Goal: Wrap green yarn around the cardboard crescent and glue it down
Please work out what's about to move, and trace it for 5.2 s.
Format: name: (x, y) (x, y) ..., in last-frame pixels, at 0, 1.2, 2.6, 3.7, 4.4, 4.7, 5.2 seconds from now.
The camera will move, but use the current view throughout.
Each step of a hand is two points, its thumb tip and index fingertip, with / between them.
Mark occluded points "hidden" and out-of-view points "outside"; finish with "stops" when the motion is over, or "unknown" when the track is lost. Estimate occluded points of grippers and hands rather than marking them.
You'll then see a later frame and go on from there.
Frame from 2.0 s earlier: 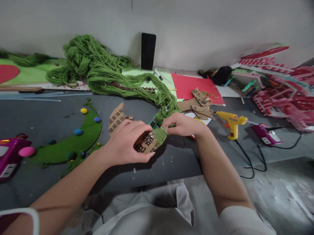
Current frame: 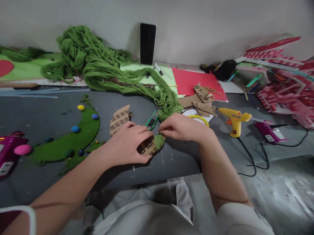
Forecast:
cardboard crescent: (140, 141) (137, 135) (129, 127) (131, 135) (137, 141) (141, 145) (129, 130)
left hand: (150, 154)/(153, 138) (150, 146)/(147, 126) (146, 133)/(137, 117) (149, 142)/(143, 131) (149, 153)/(151, 131) (149, 159)/(151, 146) (150, 137)/(143, 125)
right hand: (164, 134)/(165, 138) (164, 133)/(164, 137) (159, 125)/(159, 131) (153, 124)/(154, 126) (164, 135)/(165, 137) (162, 138)/(160, 141) (159, 122)/(161, 126)

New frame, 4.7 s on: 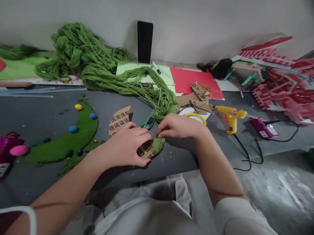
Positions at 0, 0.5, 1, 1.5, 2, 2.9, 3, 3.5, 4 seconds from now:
cardboard crescent: (140, 144) (128, 128) (136, 132) (134, 142) (131, 140) (121, 124) (121, 124) (130, 127) (139, 143)
left hand: (148, 157)/(150, 144) (149, 135)/(141, 123) (150, 144)/(147, 124) (140, 154)/(149, 139) (139, 151)/(145, 136) (141, 129)/(136, 116) (141, 130)/(137, 116) (146, 135)/(141, 117) (146, 159)/(153, 138)
right hand: (160, 136)/(159, 139) (157, 120)/(159, 124) (161, 128)/(161, 131) (157, 135)/(155, 137) (157, 130)/(152, 134) (155, 117)/(154, 120) (156, 116)/(154, 119) (157, 119)/(157, 123) (157, 134)/(152, 133)

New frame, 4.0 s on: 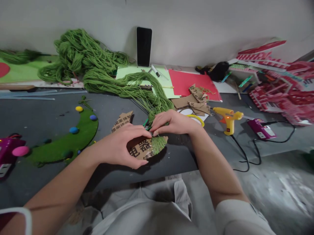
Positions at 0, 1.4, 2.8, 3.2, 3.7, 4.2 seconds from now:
cardboard crescent: (137, 144) (88, 104) (119, 127) (114, 128) (113, 131) (117, 124)
left hand: (144, 160)/(151, 139) (97, 124)/(97, 100) (141, 133)/(138, 107) (143, 128)/(136, 117) (139, 119)/(139, 121) (148, 118)/(149, 118)
right hand: (155, 135)/(151, 135) (165, 107)/(164, 107) (142, 114)/(147, 120) (142, 120)/(145, 126) (143, 126)/(148, 131) (178, 127)/(176, 128)

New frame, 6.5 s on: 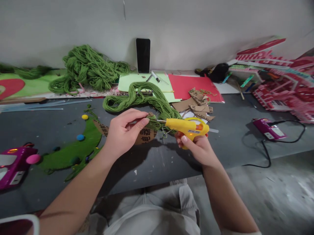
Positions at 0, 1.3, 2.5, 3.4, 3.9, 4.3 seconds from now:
cardboard crescent: (135, 134) (135, 134) (136, 138) (136, 139) (131, 139) (131, 139)
yellow hot glue gun: (189, 128) (188, 130) (212, 128) (231, 115) stops
left hand: (148, 120)/(150, 119) (145, 118)/(145, 115) (143, 115)/(142, 112) (147, 120)/(147, 118) (140, 116)/(140, 113) (140, 116)/(140, 113)
right hand: (181, 137)/(178, 139) (180, 139)/(178, 143) (201, 134)/(198, 132) (235, 134)/(237, 132) (155, 131)/(155, 130) (161, 120)/(163, 125)

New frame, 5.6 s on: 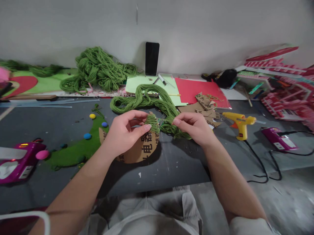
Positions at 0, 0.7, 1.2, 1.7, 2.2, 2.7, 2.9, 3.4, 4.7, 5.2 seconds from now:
cardboard crescent: (136, 147) (133, 143) (134, 140) (133, 124) (136, 120) (146, 134) (145, 127) (139, 117) (125, 157) (127, 154)
left hand: (153, 126)/(149, 118) (148, 131)/(145, 130) (142, 126)/(144, 124) (138, 136)/(143, 110) (138, 123)/(141, 116) (137, 131)/(151, 132) (137, 126)/(150, 124) (133, 122)/(145, 112) (148, 140)/(147, 139) (146, 135)/(140, 137)
right hand: (173, 121)/(174, 127) (169, 123)/(171, 128) (169, 122)/(171, 128) (171, 122)/(171, 128) (168, 129)/(168, 133) (172, 120)/(171, 123) (175, 115)/(176, 121) (170, 121)/(170, 126) (161, 119)/(164, 125) (164, 116)/(162, 116)

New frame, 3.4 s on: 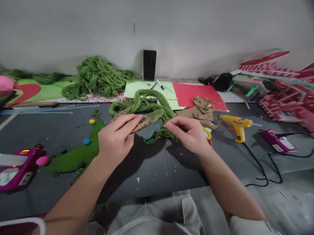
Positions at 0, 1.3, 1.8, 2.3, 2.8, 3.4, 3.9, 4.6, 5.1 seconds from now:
cardboard crescent: (136, 123) (123, 162) (125, 159) (130, 147) (122, 167) (117, 168) (119, 165) (119, 162) (119, 144)
left hand: (131, 128)/(142, 118) (145, 145)/(145, 143) (144, 140)/(138, 141) (141, 127)/(136, 128) (145, 149)/(141, 148) (143, 151)/(138, 151) (143, 147)/(137, 147) (143, 145)/(137, 144) (129, 126)/(121, 130)
right hand: (166, 126)/(167, 131) (158, 124)/(161, 130) (160, 121)/(159, 121) (156, 127)/(160, 127) (162, 139)/(163, 144) (164, 143)/(173, 146) (169, 121)/(171, 126) (171, 122)/(170, 121) (167, 125)/(167, 127)

